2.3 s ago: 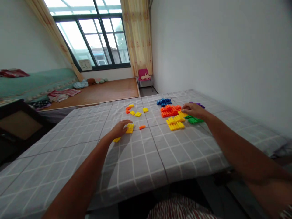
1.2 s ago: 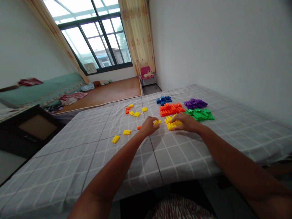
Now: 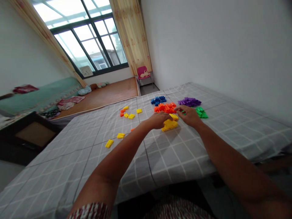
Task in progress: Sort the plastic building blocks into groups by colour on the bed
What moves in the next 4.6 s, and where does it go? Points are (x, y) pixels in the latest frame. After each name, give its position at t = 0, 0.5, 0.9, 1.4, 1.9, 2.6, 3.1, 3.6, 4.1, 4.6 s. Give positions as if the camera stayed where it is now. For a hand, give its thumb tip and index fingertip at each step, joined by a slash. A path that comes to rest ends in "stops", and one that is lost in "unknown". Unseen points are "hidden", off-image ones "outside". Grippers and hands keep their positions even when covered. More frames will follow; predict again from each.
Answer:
yellow block: (139, 111) (139, 111) (139, 111) (136, 118) (172, 107) (179, 123) hidden hidden hidden hidden
yellow block: (132, 116) (132, 116) (132, 116) (132, 116) (130, 122) (142, 125) (156, 129) (159, 129) hidden hidden
left hand: (163, 124)/(173, 121) (126, 130)/(130, 126) (123, 137)/(126, 134) (120, 134)/(123, 131) (130, 125)/(129, 120) (141, 128)/(144, 125) (156, 135)/(159, 126) (157, 133)/(159, 124) (151, 136)/(152, 125) (111, 144)/(112, 139)
right hand: (177, 112)/(174, 111) (173, 114)/(170, 113) (141, 118)/(138, 117) (137, 119)/(133, 119) (172, 112)/(167, 106) (185, 124)/(176, 119) (172, 124)/(167, 119) (171, 124)/(165, 119) (164, 130)/(159, 126) (138, 130)/(135, 128)

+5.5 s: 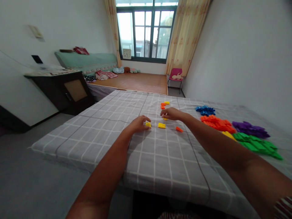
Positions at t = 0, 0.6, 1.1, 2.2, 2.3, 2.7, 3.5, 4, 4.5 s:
yellow block: (148, 125) (152, 127) (151, 125) (205, 130) (206, 131) hidden hidden hidden hidden
yellow block: (162, 126) (169, 131) (170, 138) hidden hidden hidden hidden hidden hidden
yellow block: (167, 103) (167, 103) (167, 103) (167, 103) (167, 103) (167, 103) (166, 103) (168, 113) (168, 113)
left hand: (149, 128)/(151, 123) (155, 129)/(152, 125) (154, 128)/(153, 124) (203, 133)/(204, 129) (204, 133)/(205, 129) (165, 113)/(167, 111) (164, 122)/(166, 121) (164, 122)/(165, 121) (166, 120)/(164, 120)
right hand: (163, 118)/(161, 118) (168, 129)/(164, 126) (172, 144)/(166, 137) (237, 126)/(229, 122) (238, 126)/(231, 122) (223, 125)/(217, 122) (167, 105)/(165, 102) (170, 107)/(169, 107) (166, 109)/(164, 105)

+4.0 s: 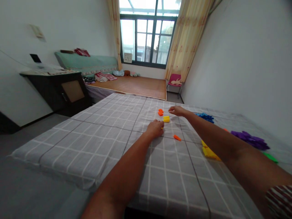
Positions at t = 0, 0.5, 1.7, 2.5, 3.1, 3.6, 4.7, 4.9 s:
yellow block: (167, 119) (167, 119) (167, 119) (167, 119) (167, 119) hidden (181, 120) (206, 123)
narrow orange block: (177, 138) (177, 138) (181, 133) (213, 125) hidden hidden hidden hidden
orange block: (161, 111) (164, 111) (224, 118) (229, 129) hidden hidden hidden hidden
left hand: (162, 130)/(163, 128) (164, 128)/(162, 128) (180, 135)/(182, 134) (214, 125)/(210, 125) (197, 125)/(195, 127) (175, 118)/(175, 119) (160, 116)/(160, 113) (162, 117)/(161, 113)
right hand: (168, 113)/(167, 113) (164, 115)/(162, 111) (224, 121)/(217, 115) (230, 136)/(223, 129) (217, 133)/(210, 125) (212, 129)/(208, 125) (185, 125)/(180, 120) (208, 128)/(203, 123)

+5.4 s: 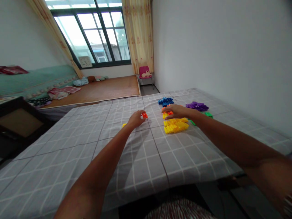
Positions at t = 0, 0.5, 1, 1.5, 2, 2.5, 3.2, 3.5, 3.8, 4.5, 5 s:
yellow block: (124, 125) (124, 125) (124, 125) (124, 125) (124, 125) (124, 125) (146, 124) hidden hidden hidden hidden
orange block: (145, 116) (146, 119) (162, 108) hidden hidden hidden hidden hidden hidden hidden hidden
left hand: (144, 119)/(145, 113) (145, 122)/(147, 116) (161, 112)/(163, 107) (174, 112)/(175, 107) (167, 111)/(168, 108) (119, 125)/(122, 122) (119, 126)/(123, 123) (120, 126)/(123, 124) (120, 126)/(122, 125) (146, 123)/(146, 119) (192, 128)/(193, 122)
right hand: (167, 119)/(163, 115) (166, 120)/(165, 120) (188, 106)/(185, 108) (195, 103)/(192, 105) (190, 107)/(188, 109) (150, 125)/(147, 123) (145, 125)/(143, 123) (178, 114)/(177, 114) (177, 112)/(178, 113) (212, 112)/(212, 110) (200, 102)/(198, 102)

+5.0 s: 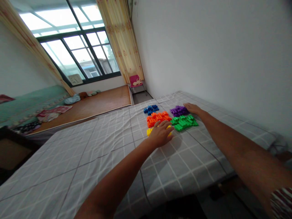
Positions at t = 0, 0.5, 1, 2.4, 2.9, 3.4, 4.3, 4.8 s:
pile of yellow blocks: (159, 133) (156, 132) (144, 140) (98, 156) (98, 156) (81, 174) (61, 180) (61, 180)
pile of orange blocks: (158, 118) (158, 119) (141, 123) (128, 124) (128, 124) (128, 124) (128, 124) (129, 127)
pile of purple blocks: (180, 111) (175, 113) (159, 121) (73, 146) stops
pile of green blocks: (184, 122) (184, 122) (184, 122) (183, 123) (161, 130) (112, 145) (84, 157) (84, 157)
pile of blue blocks: (151, 109) (151, 109) (151, 109) (151, 109) (151, 109) (151, 109) (151, 110) (147, 116)
left hand: (173, 137)/(175, 130) (171, 135)/(170, 133) (154, 142)/(155, 132) (152, 142)/(156, 135) (146, 146)/(148, 140) (105, 154)/(106, 152) (123, 131)/(125, 125) (135, 125)/(135, 122)
right hand: (184, 106)/(182, 106) (174, 109)/(175, 109) (157, 118)/(157, 116) (193, 127)/(186, 112) (167, 133)/(158, 123) (121, 148)/(116, 138) (151, 104)/(152, 103) (141, 117)/(144, 113)

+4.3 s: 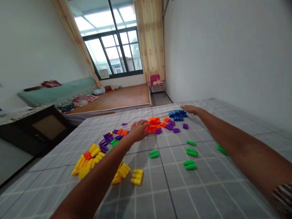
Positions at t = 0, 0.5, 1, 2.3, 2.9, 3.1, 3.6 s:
pile of orange blocks: (154, 125) (153, 129) (128, 135) (93, 143) stops
pile of green blocks: (115, 144) (115, 144) (115, 144) (115, 144) (115, 144) (115, 144) (97, 156)
pile of blue blocks: (178, 114) (172, 121) (138, 132) (108, 137) stops
left hand: (148, 132)/(150, 126) (161, 128)/(160, 124) (122, 139)/(124, 137) (132, 159)/(135, 159) (194, 171)/(197, 164) (165, 161)/(167, 156) (112, 151)/(115, 147)
right hand: (180, 108)/(180, 107) (167, 120)/(168, 116) (130, 138)/(129, 130) (213, 154)/(203, 142) (174, 126)/(173, 124) (153, 132)/(155, 131) (131, 135)/(130, 132)

